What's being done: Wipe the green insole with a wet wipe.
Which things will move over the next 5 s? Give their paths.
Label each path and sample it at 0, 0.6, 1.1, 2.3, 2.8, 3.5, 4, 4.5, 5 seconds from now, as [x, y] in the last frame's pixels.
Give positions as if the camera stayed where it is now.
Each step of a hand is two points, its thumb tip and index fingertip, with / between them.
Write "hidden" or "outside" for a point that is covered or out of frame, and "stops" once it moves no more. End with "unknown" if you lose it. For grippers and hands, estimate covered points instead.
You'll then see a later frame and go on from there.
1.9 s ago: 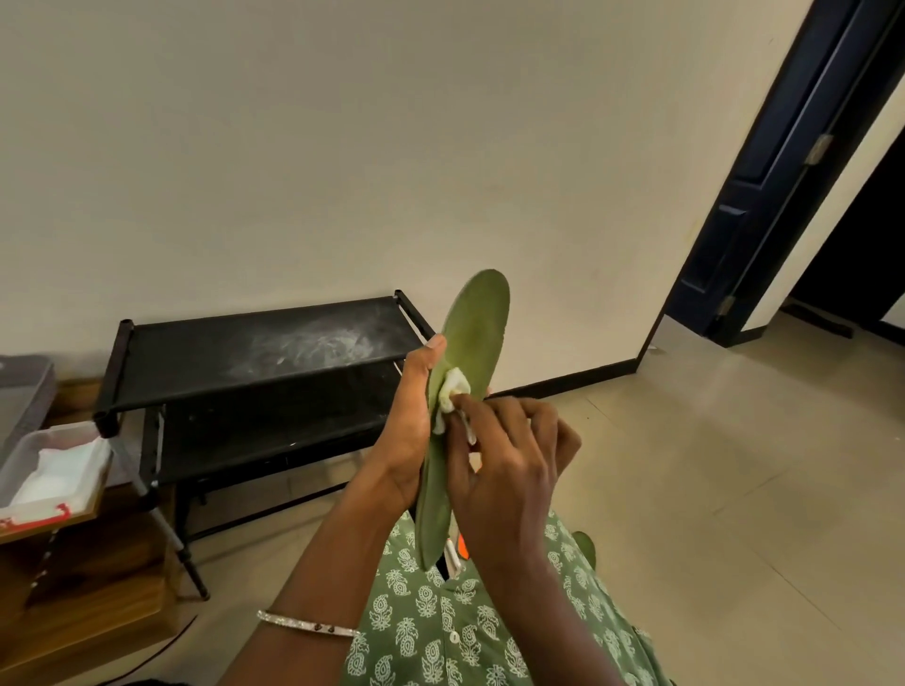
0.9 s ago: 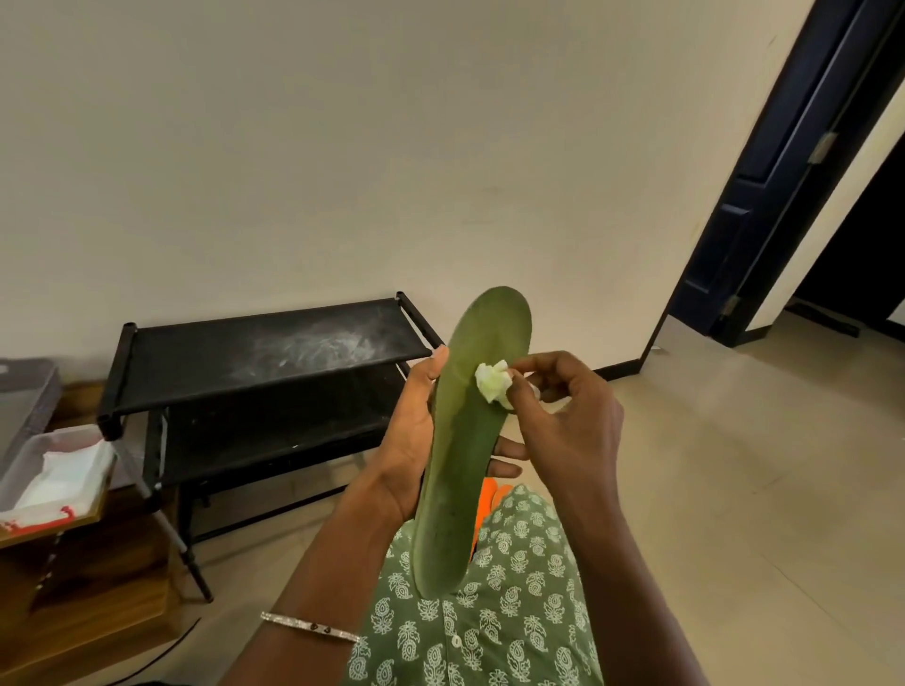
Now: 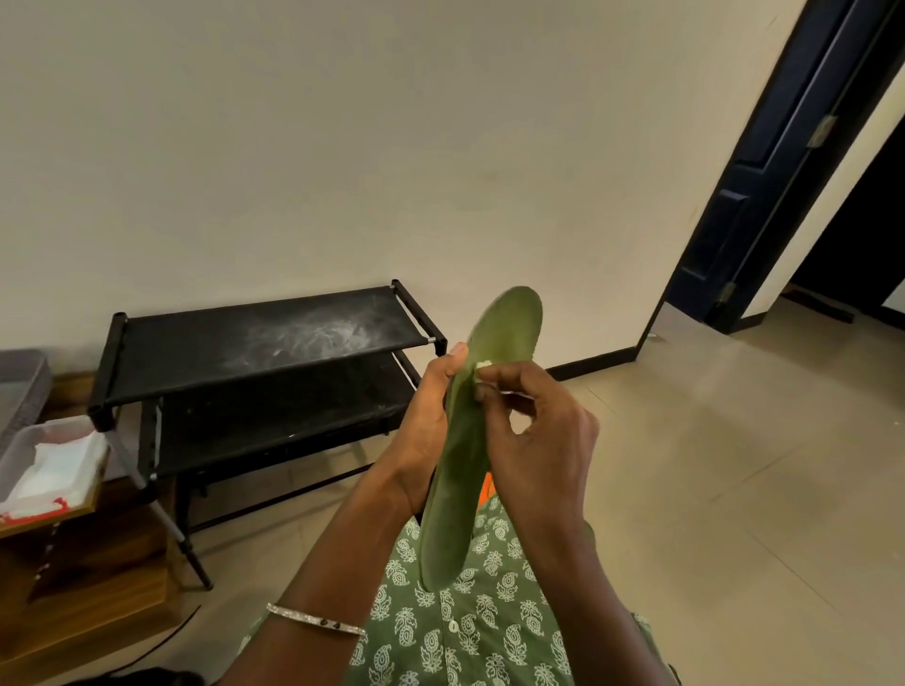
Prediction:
green insole: [468, 431] [454, 428] [454, 434] [465, 442] [459, 447] [469, 444] [467, 447] [475, 449] [475, 446]
crumpled white wet wipe: [484, 373] [450, 393] [454, 390] [470, 388] [465, 399] [484, 358] [479, 369] [484, 383] [485, 376]
left hand: [466, 353]/[515, 391] [447, 335]/[503, 373] [454, 338]/[506, 377] [473, 353]/[512, 402] [474, 356]/[503, 412] [467, 358]/[507, 389] [470, 358]/[512, 397] [479, 357]/[514, 408] [478, 356]/[517, 405]
right hand: [484, 387]/[483, 371] [450, 416]/[457, 406] [456, 415]/[461, 405] [476, 409]/[476, 406] [471, 426]/[467, 423] [487, 377]/[488, 376] [485, 386]/[485, 386] [516, 403]/[494, 398] [519, 399]/[495, 398]

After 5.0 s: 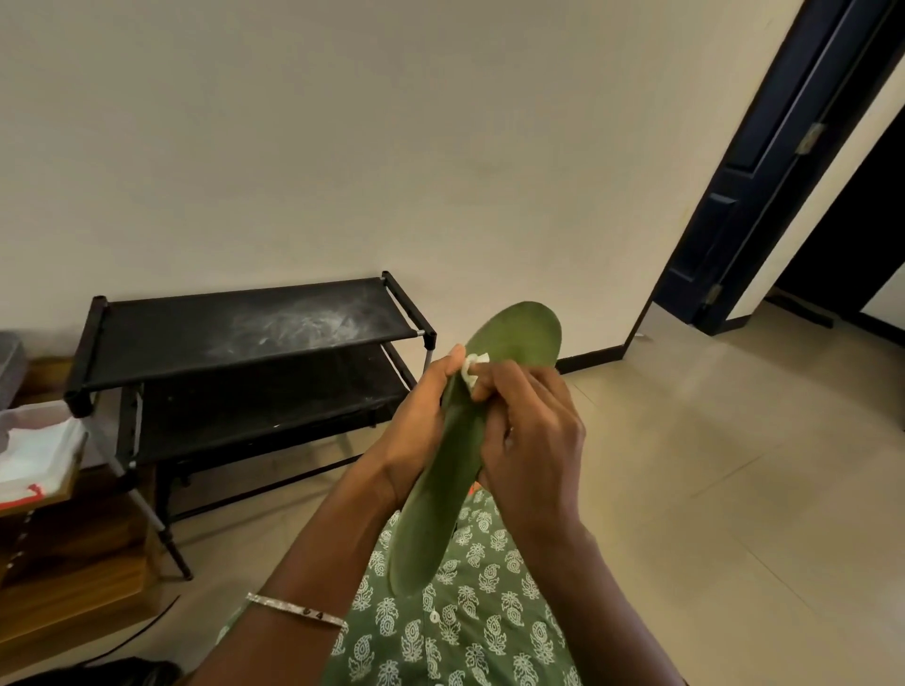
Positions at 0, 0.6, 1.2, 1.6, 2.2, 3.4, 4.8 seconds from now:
crumpled white wet wipe: [474, 369] [518, 348] [509, 361] [502, 362] [512, 357] [530, 348] [477, 357]
left hand: [467, 348]/[505, 398] [462, 351]/[519, 374] [455, 350]/[502, 384] [458, 347]/[506, 384] [469, 348]/[521, 385] [467, 349]/[526, 391] [462, 345]/[520, 370]
right hand: [507, 392]/[483, 391] [540, 374]/[523, 367] [534, 380]/[516, 378] [530, 374]/[518, 374] [519, 369]/[523, 354] [541, 360]/[531, 343] [489, 366]/[487, 352]

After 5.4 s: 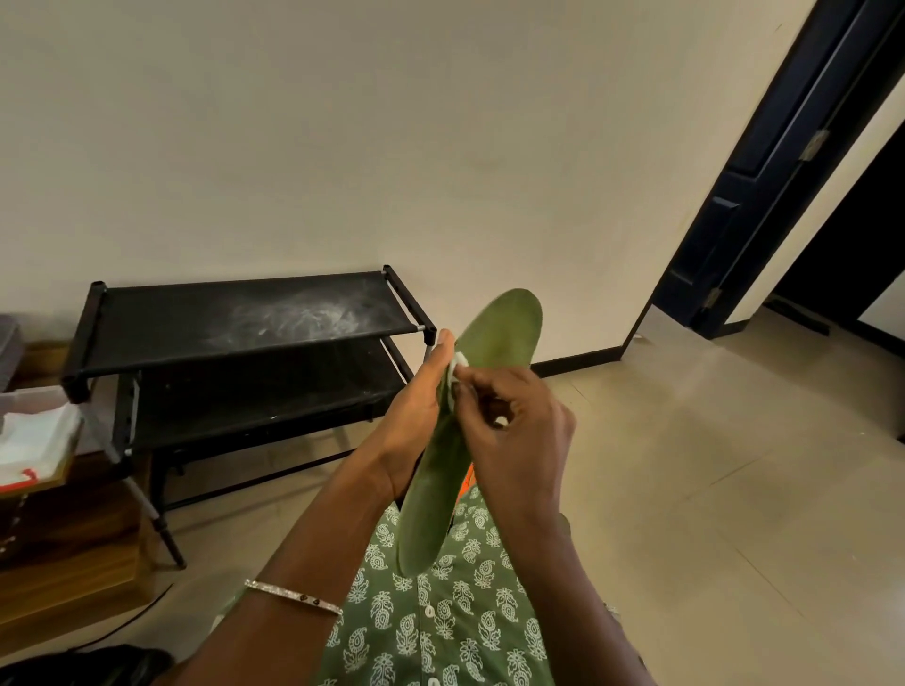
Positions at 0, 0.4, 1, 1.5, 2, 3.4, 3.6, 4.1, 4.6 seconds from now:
crumpled white wet wipe: [457, 371] [479, 340] [480, 334] [490, 329] [448, 403] [471, 354] [456, 383] [474, 372] [487, 360]
left hand: [456, 339]/[500, 366] [454, 338]/[506, 359] [452, 340]/[504, 360] [458, 345]/[515, 367] [453, 332]/[503, 373] [439, 331]/[496, 359] [442, 332]/[495, 369] [441, 331]/[499, 363] [449, 336]/[502, 361]
right hand: [462, 387]/[463, 370] [483, 347]/[487, 329] [486, 356]/[484, 332] [498, 347]/[495, 324] [450, 441]/[444, 392] [473, 384]/[467, 370] [447, 399]/[460, 374] [471, 380]/[477, 365] [498, 365]/[494, 351]

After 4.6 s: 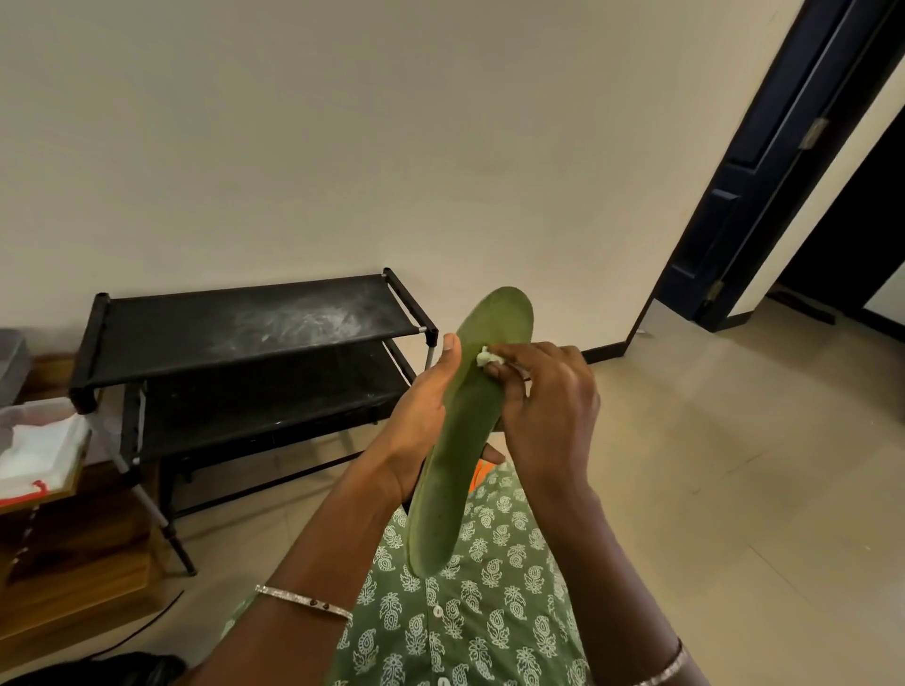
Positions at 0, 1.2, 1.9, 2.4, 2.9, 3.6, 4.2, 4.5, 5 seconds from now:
green insole: [464, 427] [452, 425] stops
crumpled white wet wipe: [489, 359] [480, 372] [463, 378] [474, 359] [479, 349] [469, 359] [462, 363] [462, 367] [463, 388]
left hand: [450, 337]/[504, 360] [440, 331]/[493, 364] [432, 332]/[483, 364] [434, 330]/[486, 360] [433, 328]/[487, 358] [427, 327]/[478, 356] [427, 325]/[474, 355] [431, 327]/[482, 360] [434, 329]/[484, 367]
right hand: [500, 365]/[496, 351] [509, 383]/[487, 365] [485, 393]/[471, 369] [479, 372]/[483, 362] [480, 354]/[488, 347] [466, 366]/[471, 359] [458, 373]/[463, 367] [460, 369]/[467, 364] [457, 397]/[463, 386]

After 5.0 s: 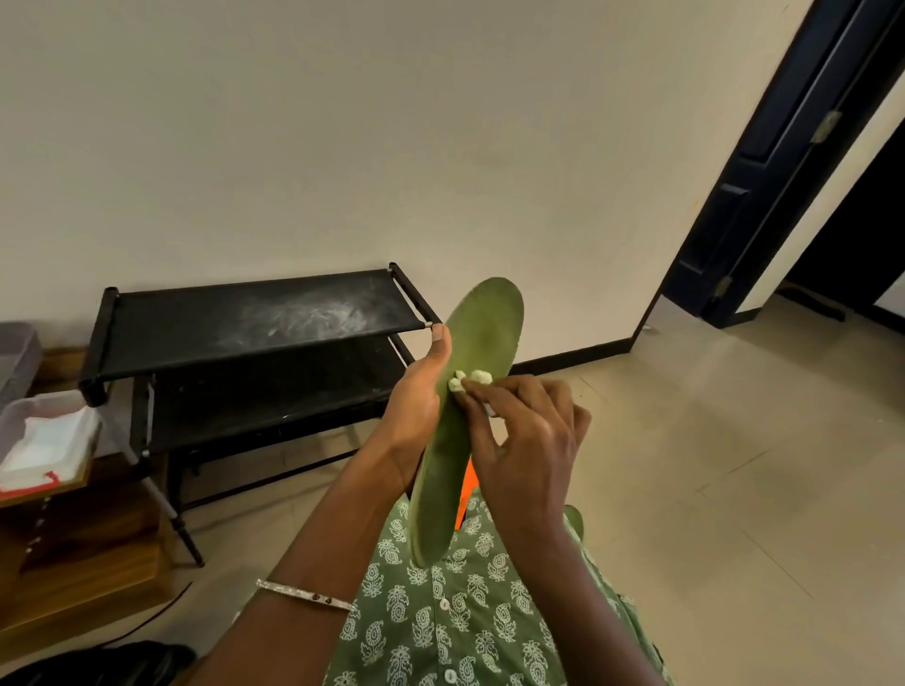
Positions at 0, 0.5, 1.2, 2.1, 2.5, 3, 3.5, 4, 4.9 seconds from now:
crumpled white wet wipe: [470, 382] [464, 388] [467, 351] [454, 360] [463, 345] [481, 336] [456, 335] [463, 323] [453, 358]
right hand: [463, 391]/[469, 380] [464, 396]/[469, 386] [469, 356]/[476, 348] [455, 374]/[455, 364] [471, 362]/[467, 350] [476, 334]/[477, 332] [460, 337]/[461, 336] [465, 323]/[465, 321] [446, 367]/[443, 360]

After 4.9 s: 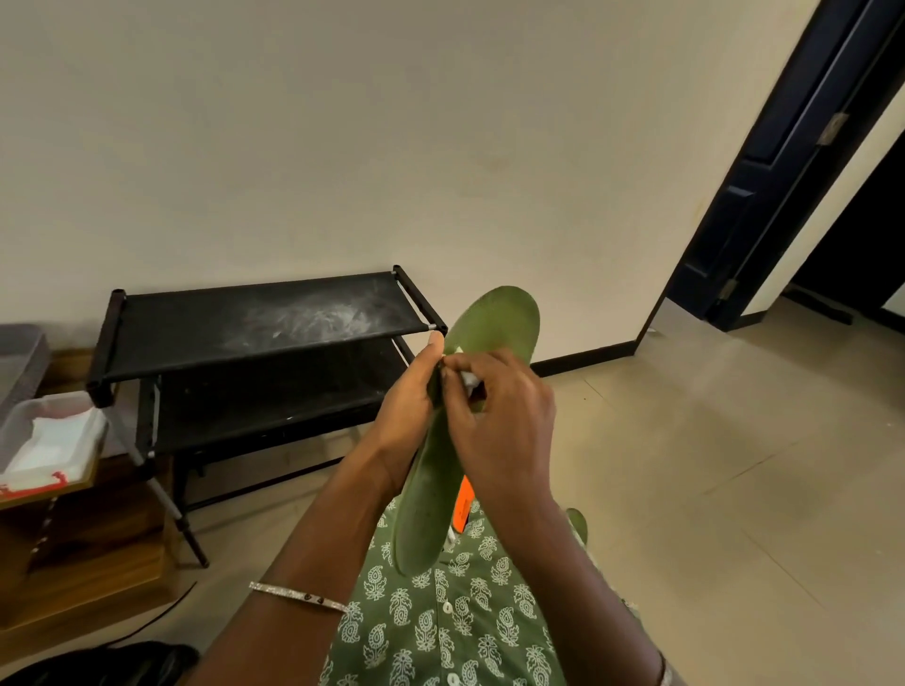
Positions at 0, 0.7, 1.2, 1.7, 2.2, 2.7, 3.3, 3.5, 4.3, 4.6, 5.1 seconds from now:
green insole: [444, 429] [457, 428] [456, 429] [453, 433] [449, 431] [446, 432] [448, 430] [450, 430] [450, 437] [462, 430] [454, 428]
crumpled white wet wipe: [457, 361] [474, 335] [476, 342] [482, 366] [496, 367] [506, 338] [480, 354] [513, 317] [466, 352] [549, 314] [480, 363]
left hand: [440, 335]/[490, 366] [447, 334]/[507, 355] [448, 332]/[506, 367] [457, 335]/[509, 365] [458, 334]/[507, 364] [458, 345]/[519, 380] [449, 331]/[517, 373] [439, 327]/[525, 379] [458, 339]/[521, 388] [467, 366]/[490, 370] [455, 361]/[467, 356]
right hand: [450, 370]/[447, 363] [474, 335]/[472, 326] [469, 357]/[469, 344] [494, 373]/[483, 362] [506, 369]/[497, 356] [514, 336]/[506, 325] [483, 361]/[475, 349] [525, 316]/[520, 305] [474, 353]/[468, 338] [566, 313]/[555, 286] [492, 380]/[479, 363]

